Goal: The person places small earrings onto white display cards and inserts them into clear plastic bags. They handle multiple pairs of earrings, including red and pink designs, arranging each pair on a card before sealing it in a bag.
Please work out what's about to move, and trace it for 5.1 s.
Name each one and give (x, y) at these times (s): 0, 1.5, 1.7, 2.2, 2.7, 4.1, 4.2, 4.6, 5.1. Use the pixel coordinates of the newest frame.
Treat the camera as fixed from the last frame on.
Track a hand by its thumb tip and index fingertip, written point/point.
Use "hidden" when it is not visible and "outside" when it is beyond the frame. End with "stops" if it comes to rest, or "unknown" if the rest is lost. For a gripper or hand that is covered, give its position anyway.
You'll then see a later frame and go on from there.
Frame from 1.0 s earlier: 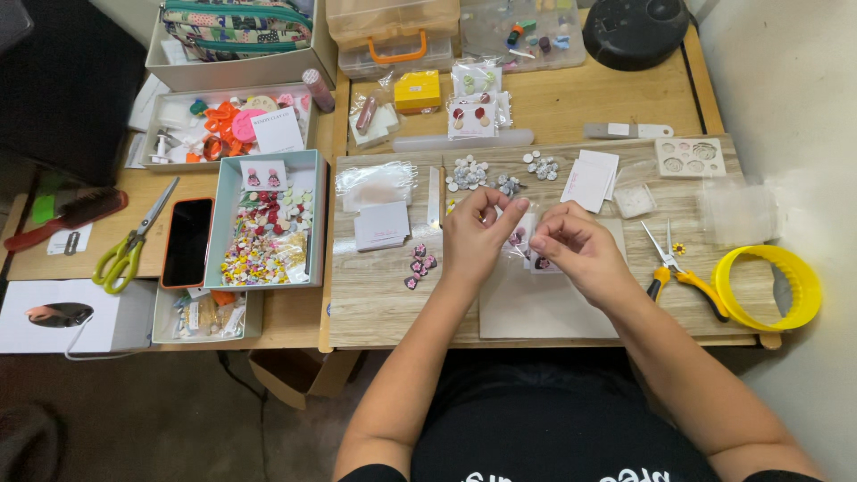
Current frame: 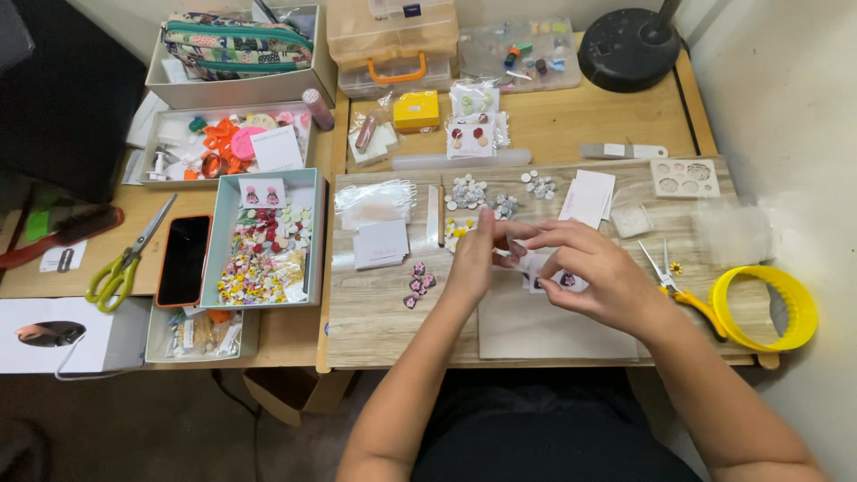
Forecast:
clear plastic bag: (510, 246) (488, 219) (498, 224) (495, 219) (513, 231) (544, 242) (549, 239) (552, 240) (542, 234)
white card with pink and black earrings: (554, 281) (562, 279) (557, 264) (550, 251) (537, 248) (547, 246) (551, 242) (553, 241) (542, 235)
left hand: (486, 208)/(534, 231) (504, 223)/(494, 197) (506, 228)/(501, 200) (501, 222)/(489, 193) (514, 223)/(494, 193) (523, 230)/(524, 219) (512, 223)/(525, 216) (520, 231)/(530, 222) (507, 227)/(518, 220)
right hand: (535, 281)/(545, 280) (587, 278)/(586, 269) (585, 266)/(585, 253) (577, 263)/(583, 253) (557, 263)/(566, 257) (575, 240)/(577, 232) (580, 238)/(584, 231) (583, 235)/(592, 224) (562, 256)/(580, 214)

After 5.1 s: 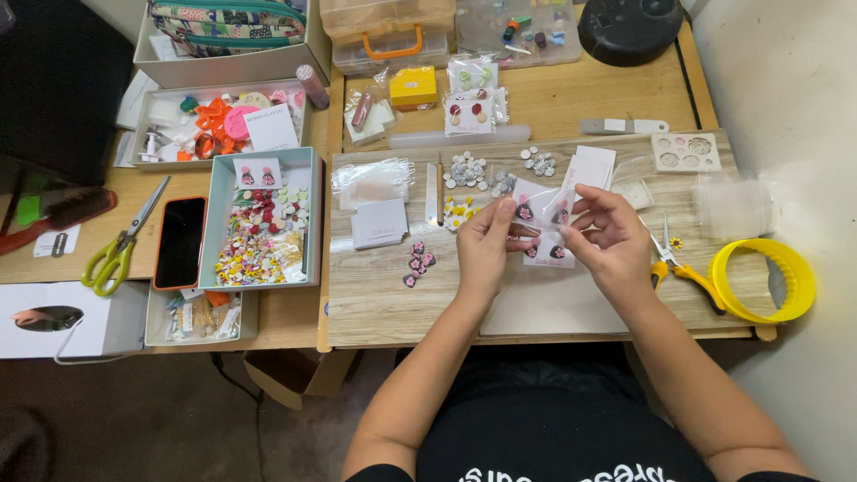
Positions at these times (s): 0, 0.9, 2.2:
left hand: (508, 202)/(518, 195) (507, 207)/(514, 201) (503, 209)/(548, 233)
right hand: (563, 230)/(581, 188) (566, 221)/(595, 205) (577, 220)/(586, 225)

